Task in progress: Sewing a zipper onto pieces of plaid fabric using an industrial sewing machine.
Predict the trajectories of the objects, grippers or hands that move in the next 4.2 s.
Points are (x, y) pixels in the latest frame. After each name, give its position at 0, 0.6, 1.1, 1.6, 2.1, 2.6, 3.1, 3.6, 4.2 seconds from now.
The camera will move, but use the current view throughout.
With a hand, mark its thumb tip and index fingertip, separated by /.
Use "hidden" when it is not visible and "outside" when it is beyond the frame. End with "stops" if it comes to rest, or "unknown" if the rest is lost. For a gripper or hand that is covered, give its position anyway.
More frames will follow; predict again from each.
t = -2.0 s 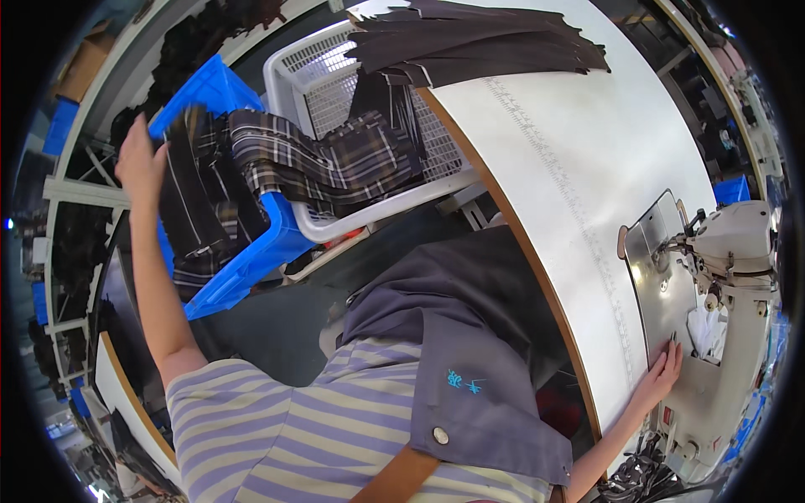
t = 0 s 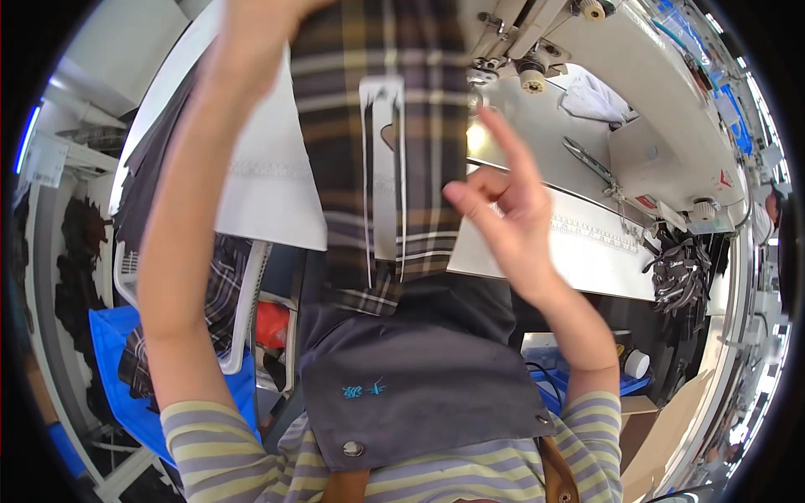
plaid fabric panel with slit: (377, 145) (398, 170) (441, 193) (446, 198) (421, 176) (447, 170) (447, 170) (447, 170) (465, 193)
dark metal-toothed zipper: hidden hidden hidden hidden hidden (547, 261) (446, 240) (460, 195) (452, 184)
left hand: outside (383, 83)/(387, 63) (441, 143)/(445, 116) (430, 147)/(442, 119) (415, 134)/(425, 111) (539, 265)/(536, 262) (436, 273)/(456, 276) (458, 266)/(475, 274) (434, 124)/(442, 113)
right hand: (451, 187)/(459, 125) (457, 130)/(444, 113) (484, 117)/(483, 106) (505, 119)/(508, 116) (671, 258)/(672, 244) (556, 266)/(572, 242) (463, 234)/(454, 196) (483, 154)/(473, 130) (473, 136)/(464, 122)

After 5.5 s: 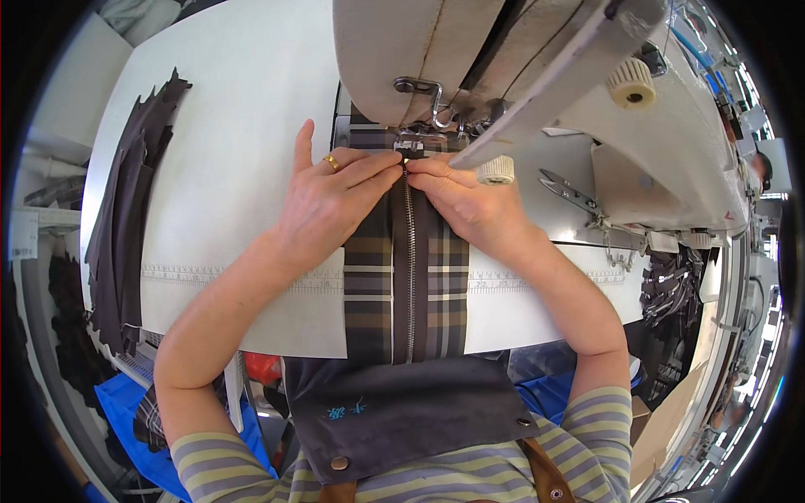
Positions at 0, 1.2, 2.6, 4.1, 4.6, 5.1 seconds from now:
plaid fabric panel with slit: (428, 262) (427, 263) (421, 264) (419, 262) (433, 272) (436, 276)
dark fabric strip: hidden hidden hidden (279, 294) (348, 276) (348, 269)
left hand: (375, 186)/(390, 171) (374, 185)/(389, 168) (373, 182)/(380, 155) (237, 278)/(264, 233) (349, 217)/(381, 182) (360, 192)/(392, 170)
right hand: (428, 192)/(413, 181) (423, 193)/(415, 173) (414, 194)/(412, 174) (413, 190)/(414, 171) (414, 197)/(414, 173) (414, 201)/(413, 173)

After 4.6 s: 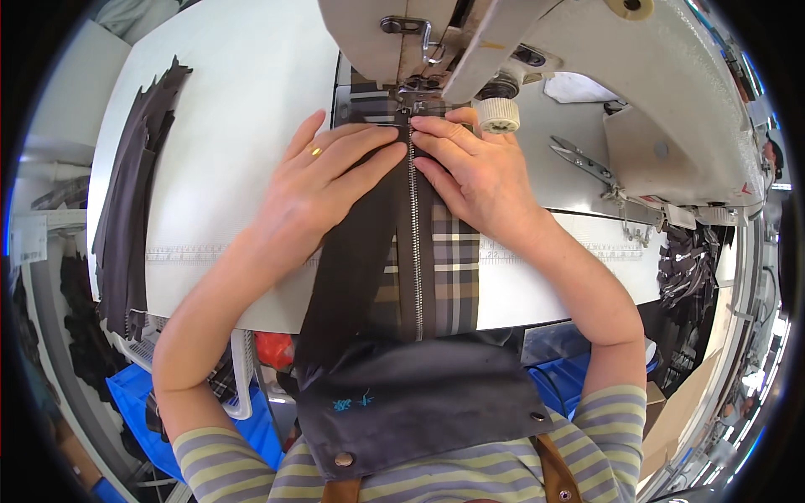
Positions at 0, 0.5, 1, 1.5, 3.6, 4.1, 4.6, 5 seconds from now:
dark fabric strip: (352, 245) (354, 240) (352, 236) (356, 239) (365, 233) (355, 229) (355, 233) (364, 237)
left hand: (353, 184)/(385, 147) (366, 161)/(398, 138) (363, 159)/(394, 134) (358, 172)/(402, 136) (398, 179)/(414, 128) (387, 182)/(400, 130) (390, 181)/(404, 128) (380, 170)/(410, 130)
right hand: (422, 165)/(421, 141) (421, 170)/(420, 140) (423, 168)/(422, 142) (419, 170)/(425, 145) (770, 180)/(769, 182) (766, 198)/(760, 189) (774, 216)/(773, 205) (423, 162)/(426, 119)

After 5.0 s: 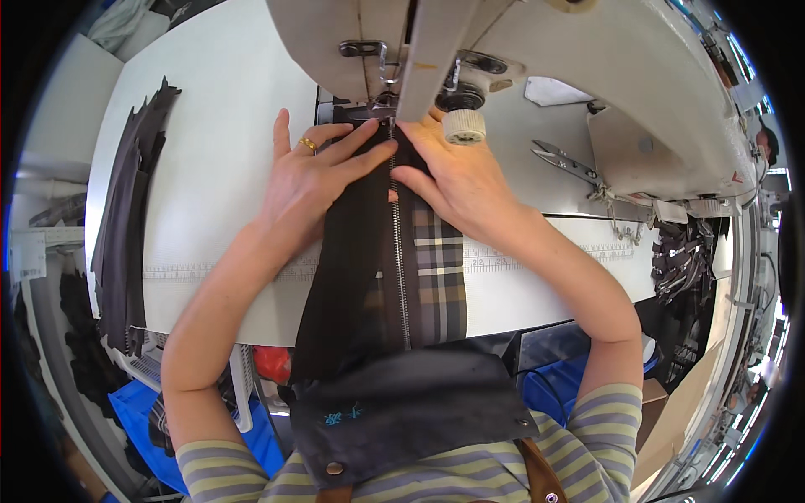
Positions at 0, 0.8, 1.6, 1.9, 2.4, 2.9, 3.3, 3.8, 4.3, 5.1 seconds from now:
plaid fabric panel with slit: (433, 251) (435, 251) (436, 251) (433, 246) (430, 222) (430, 238) (439, 242) (440, 238) (441, 239) (433, 253)
dark metal-toothed zipper: (399, 245) (404, 246) (403, 246) (403, 241) (397, 223) (398, 236) (413, 247) (412, 238) (414, 242) (402, 252)
dark fabric strip: (350, 251) (358, 248) (357, 248) (358, 243) (355, 218) (350, 250) (350, 250) (363, 250) (364, 250) (365, 260)
left hand: (362, 185)/(388, 144) (331, 198)/(388, 150) (339, 193)/(388, 146) (343, 201)/(386, 157) (351, 296)/(372, 261) (342, 346)/(370, 315) (342, 340)/(367, 310) (364, 345)/(379, 324) (360, 342)/(378, 321) (362, 347)/(365, 338)
right hand: (402, 175)/(403, 133) (430, 162)/(416, 133) (429, 172)/(412, 144) (431, 176)/(406, 149) (443, 316)/(410, 299) (428, 349)/(405, 334) (430, 346)/(410, 334) (413, 356)/(400, 339) (416, 352)/(401, 337) (415, 366)/(405, 356)

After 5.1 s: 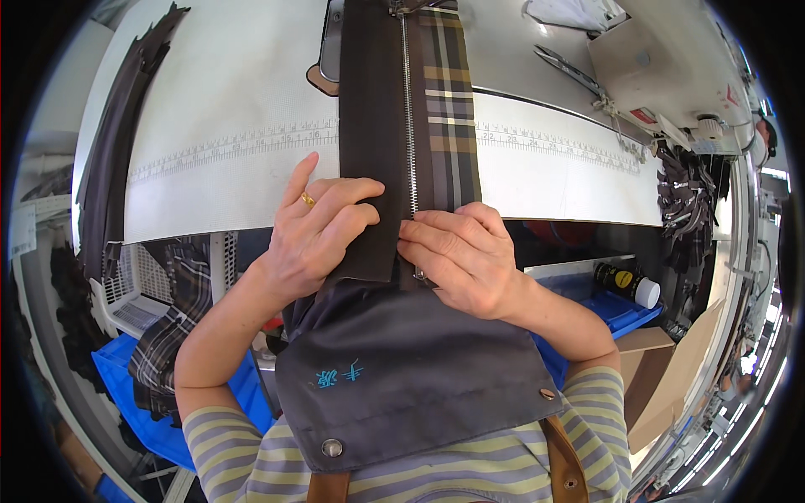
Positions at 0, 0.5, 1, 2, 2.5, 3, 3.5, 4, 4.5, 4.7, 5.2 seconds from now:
plaid fabric panel with slit: (444, 119) (443, 113) (446, 109) (441, 104) (440, 93) (439, 62) (433, 45) (409, 120) (405, 113) (405, 113) (394, 92)
dark metal-toothed zipper: (410, 123) (406, 117) (410, 110) (405, 115) (406, 104) (406, 73) (404, 45) (405, 45) (405, 42) (403, 41) (406, 34)
dark fabric strip: (371, 126) (370, 122) (375, 113) (371, 120) (373, 112) (374, 77) (371, 47) (370, 22) (369, 19) (369, 19) (366, 1)
left hand: (361, 230)/(365, 216) (366, 242)/(384, 203) (335, 224)/(374, 196) (389, 83)/(394, 45) (390, 94)/(395, 44) (388, 102)/(389, 47) (388, 87)/(394, 41) (382, 75)/(391, 34) (376, 69)/(393, 46) (375, 73)/(396, 51) (380, 33)/(393, 24)
right hand: (422, 256)/(411, 240) (436, 249)/(417, 221) (436, 244)/(411, 210) (444, 248)/(410, 222) (437, 235)/(410, 204) (426, 211)/(409, 164) (424, 147)/(408, 104) (420, 93)/(406, 56) (431, 83)/(408, 60) (431, 84)/(409, 61) (441, 60)/(412, 39)

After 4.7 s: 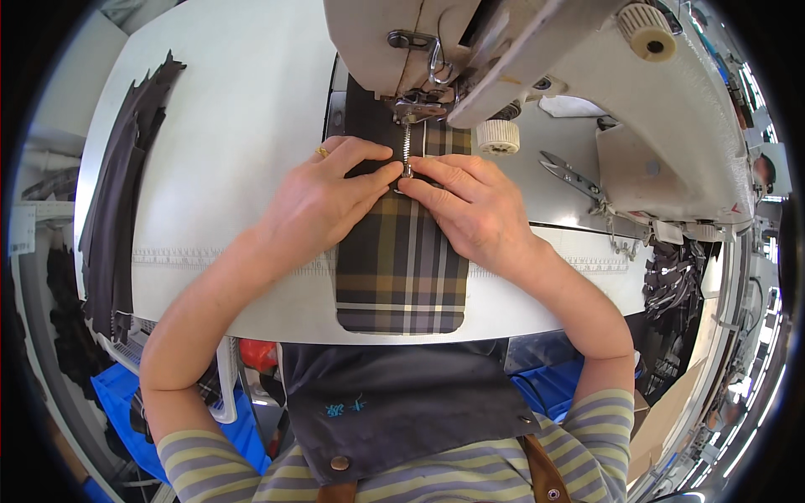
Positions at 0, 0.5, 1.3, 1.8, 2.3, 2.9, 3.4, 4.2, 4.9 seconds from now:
plaid fabric panel with slit: (402, 229) (394, 200) (395, 199) (398, 197) (393, 201) (392, 200) (374, 179) (373, 169) (399, 183)
dark metal-toothed zipper: (406, 141) (410, 129) (409, 133) (411, 131) stops
dark fabric strip: (371, 123) (370, 99) (373, 101) (376, 100) (370, 98) hidden hidden hidden hidden
left hand: (376, 188)/(398, 166) (383, 140)/(396, 130) (378, 139)/(396, 130) (380, 144)/(393, 132) (380, 143)/(388, 128) (383, 133)/(386, 125) (380, 120)/(380, 116) stops
right hand: (431, 202)/(410, 180) (443, 171)/(416, 149) (426, 119)/(427, 137) (441, 115)/(433, 124) (417, 152)/(416, 139) (406, 135)/(419, 126) (379, 245)/(376, 228) (409, 214)/(406, 191) (404, 267)/(399, 234)

